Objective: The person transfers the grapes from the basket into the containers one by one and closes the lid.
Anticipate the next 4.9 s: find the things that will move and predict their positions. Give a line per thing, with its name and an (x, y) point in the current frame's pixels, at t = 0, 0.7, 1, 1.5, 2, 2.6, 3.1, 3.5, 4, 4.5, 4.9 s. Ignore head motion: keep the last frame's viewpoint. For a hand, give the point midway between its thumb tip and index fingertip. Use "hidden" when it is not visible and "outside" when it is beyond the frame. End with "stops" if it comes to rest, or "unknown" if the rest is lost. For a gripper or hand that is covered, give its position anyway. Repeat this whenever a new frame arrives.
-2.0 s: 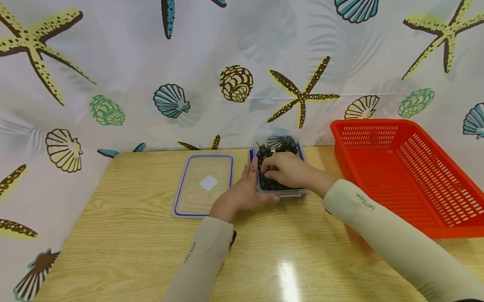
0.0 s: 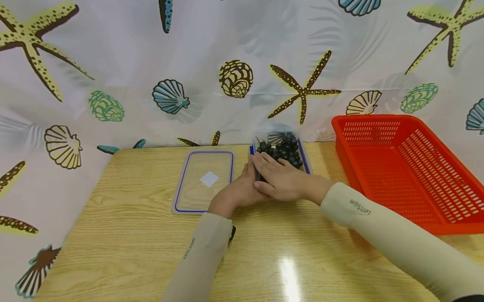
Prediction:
clear plastic lid with blue seal: (205, 181) (205, 181) (205, 181) (205, 181) (205, 181) (205, 181) (209, 182) (209, 178) (210, 170) (212, 160) (218, 150)
left hand: (250, 170) (250, 171) (249, 170) (249, 170) (239, 164) (192, 169) (192, 172) (191, 167) (193, 161) (193, 154) (196, 149)
right hand: (240, 167) (250, 167) (249, 178) (246, 182) (248, 153) (203, 168) (209, 167) (208, 163) (208, 159) (212, 153) (219, 146)

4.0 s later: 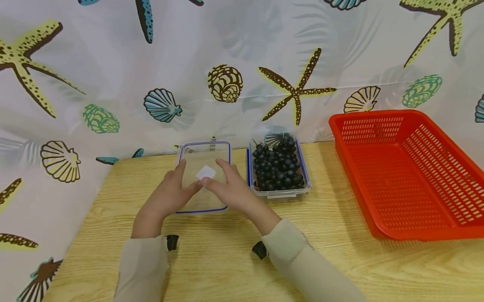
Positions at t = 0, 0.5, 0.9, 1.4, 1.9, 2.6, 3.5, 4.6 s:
clear plastic lid with blue seal: (203, 176) (204, 167) (209, 156) (216, 144) (221, 139) (224, 129) (220, 120) (230, 129)
left hand: (187, 168) (186, 161) (188, 156) (192, 151) (185, 145) (183, 140) (179, 139) (175, 134)
right hand: (201, 165) (203, 160) (209, 153) (221, 143) (230, 137) (238, 130) (246, 127) (258, 119)

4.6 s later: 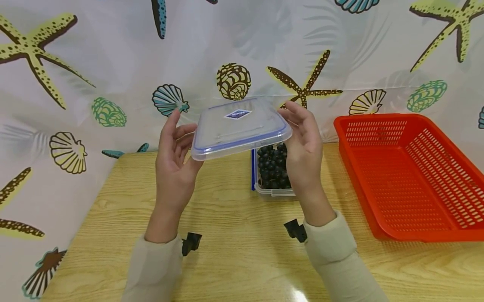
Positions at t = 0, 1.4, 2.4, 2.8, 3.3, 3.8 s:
clear plastic lid with blue seal: (240, 126) (256, 130) (283, 149) (282, 154) (282, 157) (282, 158)
left hand: (185, 129) (200, 135) (244, 146) (245, 149) (246, 152) (248, 156)
right hand: (267, 117) (274, 123) (286, 144) (284, 149) (285, 153) unknown

